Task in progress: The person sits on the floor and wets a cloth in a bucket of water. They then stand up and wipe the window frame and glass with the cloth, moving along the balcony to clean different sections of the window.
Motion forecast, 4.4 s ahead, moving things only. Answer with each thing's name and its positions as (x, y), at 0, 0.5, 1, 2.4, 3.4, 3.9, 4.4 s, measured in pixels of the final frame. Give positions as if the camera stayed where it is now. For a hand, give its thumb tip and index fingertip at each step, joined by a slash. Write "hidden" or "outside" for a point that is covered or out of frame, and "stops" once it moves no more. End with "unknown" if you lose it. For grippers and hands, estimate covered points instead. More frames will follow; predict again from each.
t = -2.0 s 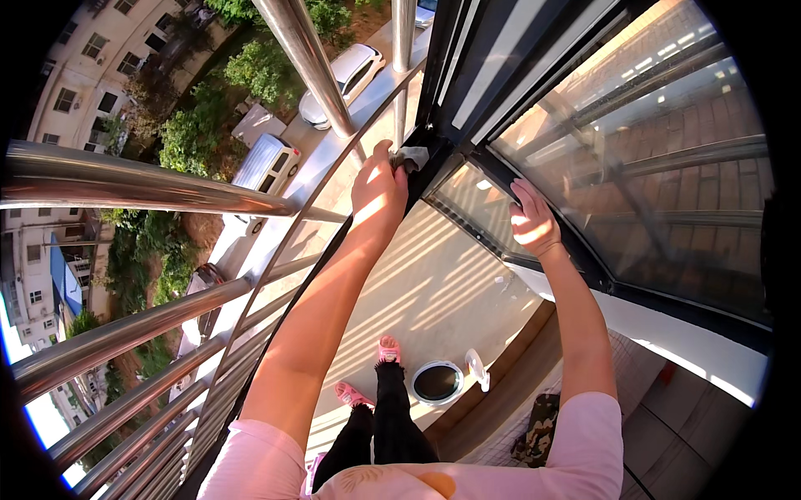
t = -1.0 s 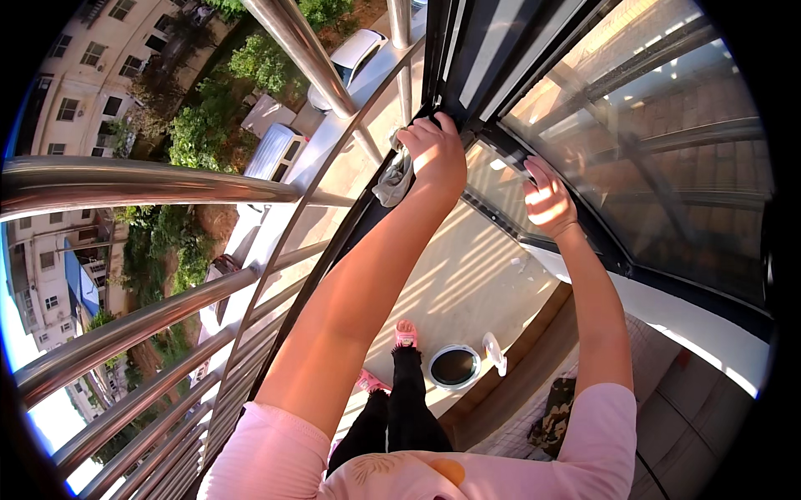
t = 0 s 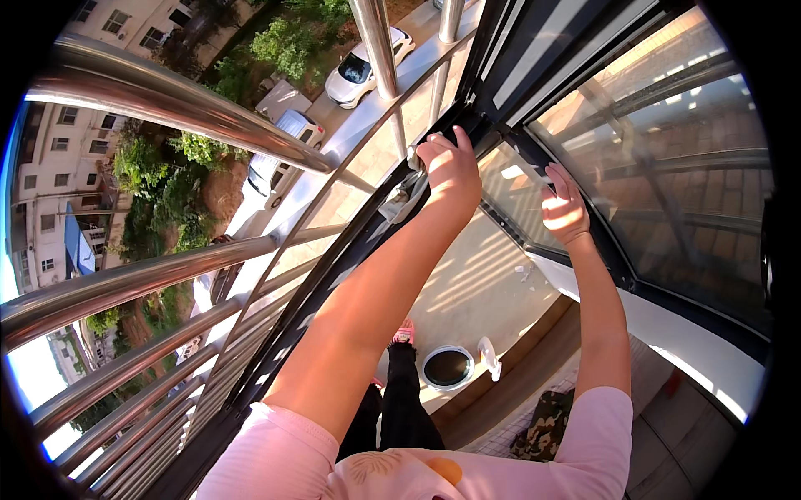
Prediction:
grey cleaning cloth: (403, 194) (393, 208) (373, 223) (346, 264) stops
left hand: (461, 169)/(448, 128) (455, 180)/(441, 143) (412, 221)/(398, 202) (340, 293)/(339, 277) (299, 435)/(300, 429) (300, 441)/(301, 435) (298, 447)/(299, 440)
right hand: (547, 197)/(547, 191) (547, 196)/(547, 192) (548, 194)/(547, 190) (365, 255)/(356, 245) (351, 253)/(346, 248) (361, 239)/(356, 234) (361, 241)/(358, 238)

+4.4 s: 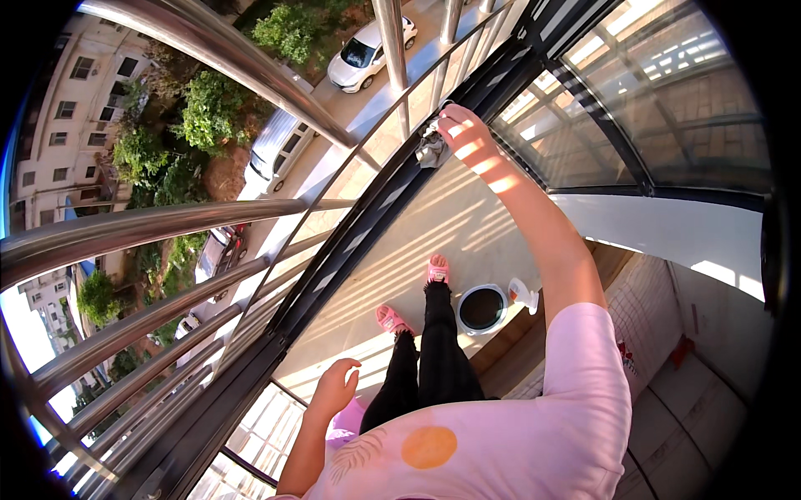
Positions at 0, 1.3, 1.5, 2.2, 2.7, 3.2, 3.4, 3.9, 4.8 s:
grey cleaning cloth: (432, 146) (383, 201) (425, 156) (432, 145) (371, 215) (351, 239) (344, 251) (288, 315) (292, 309)
left hand: (356, 373)/(357, 365) (354, 385)/(353, 376) (345, 392)/(343, 382) (359, 393)/(357, 382) (349, 402)/(347, 393) (337, 419)/(335, 409) (335, 425)/(333, 416) unknown
right hand: (441, 129)/(441, 124) (392, 186)/(392, 173) (430, 140)/(428, 131) (431, 138)/(432, 130) (375, 206)/(374, 197) (351, 233)/(349, 223) (339, 242)/(348, 224) (290, 318)/(288, 307) (294, 308)/(290, 304)

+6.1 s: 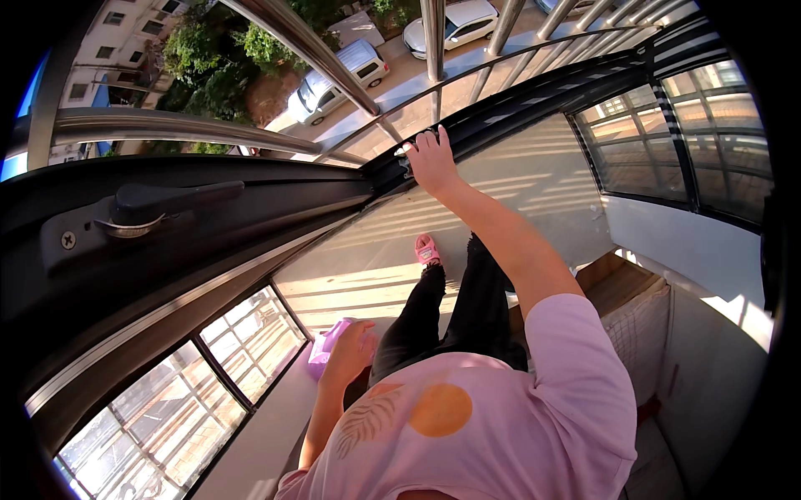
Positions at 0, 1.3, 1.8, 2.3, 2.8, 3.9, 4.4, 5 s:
grey cleaning cloth: (407, 157) (385, 165) (380, 167) (381, 164) (426, 149) (413, 147) (434, 147) (394, 162)
right hand: (407, 154)/(410, 150) (386, 169)/(387, 167) (371, 181)/(374, 173) (378, 173)/(380, 166) (426, 145)/(424, 138) (413, 153)/(414, 149) (436, 138)/(440, 131) (378, 175)/(380, 171)

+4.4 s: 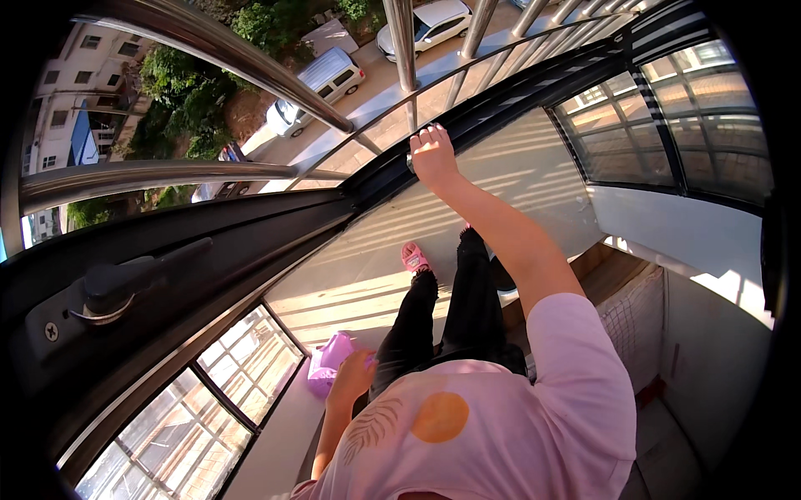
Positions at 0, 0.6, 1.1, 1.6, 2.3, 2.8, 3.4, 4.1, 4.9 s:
grey cleaning cloth: (413, 157) (373, 176) (354, 192) (383, 185) (417, 230) (412, 226) (413, 243) (371, 184) (415, 200)
left hand: (375, 360)/(372, 350) (372, 356)/(371, 345) (379, 340)/(377, 328) (389, 217)/(379, 202) (388, 216)/(385, 214) (387, 223)/(389, 220) (406, 242)/(409, 225) (377, 282)/(380, 275) (322, 316)/(324, 306)
right hand: (415, 148)/(418, 141) (358, 190)/(360, 185) (359, 181)/(350, 178) (400, 172)/(396, 165) (416, 218)/(410, 217) (416, 229)/(418, 220) (409, 250)/(411, 222) (365, 193)/(367, 193) (405, 204)/(409, 198)

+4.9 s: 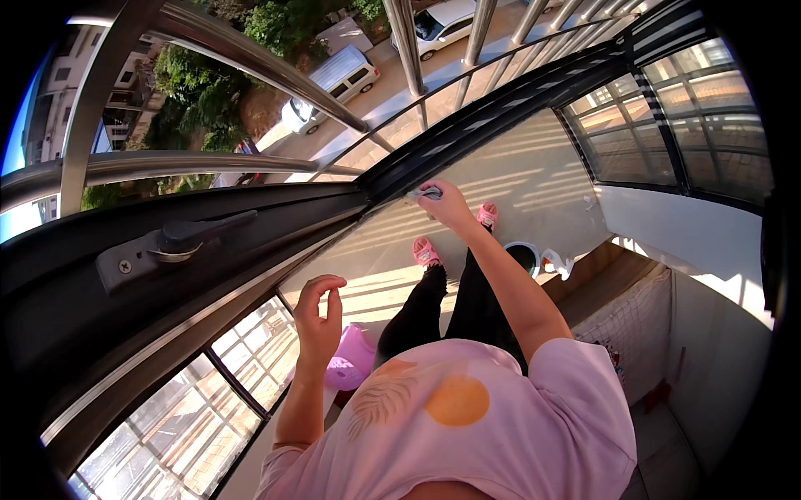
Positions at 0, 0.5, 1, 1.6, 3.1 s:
grey cleaning cloth: (425, 194) (523, 254) (543, 273) (201, 197) hidden
black-framed sliding glass window: hidden (141, 405) (141, 405) (141, 405) (166, 334)
left hand: (339, 294)/(341, 284) (270, 218)/(259, 189) (301, 245)/(300, 237) (106, 285)/(57, 234) (80, 279)/(69, 276)
right hand: (416, 197)/(420, 192) (521, 250)/(518, 239) (531, 267)/(529, 260) (219, 224)/(213, 193) (222, 177)/(213, 168)

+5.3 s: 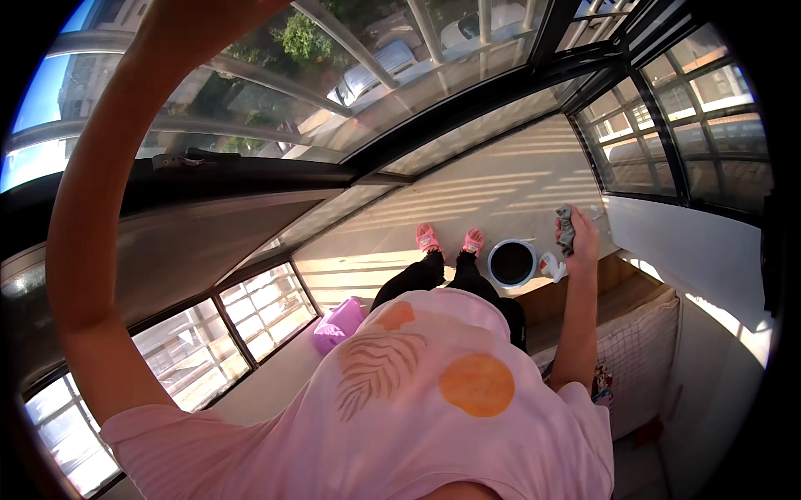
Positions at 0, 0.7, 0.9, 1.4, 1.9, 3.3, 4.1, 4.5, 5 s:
grey cleaning cloth: (566, 230) (557, 261) (557, 274) (553, 260) (565, 224) (594, 51) (620, 31) outside hidden
black-framed sliding glass window: (319, 81) (399, 22) (406, 9) (420, 1) outside outside outside hidden hidden
right hand: (571, 207)/(563, 206) (569, 243)/(563, 239) (570, 256)/(564, 252) (565, 240)/(558, 238) (578, 213)/(568, 205) (604, 49)/(600, 50) (624, 26)/(623, 29) outside unknown

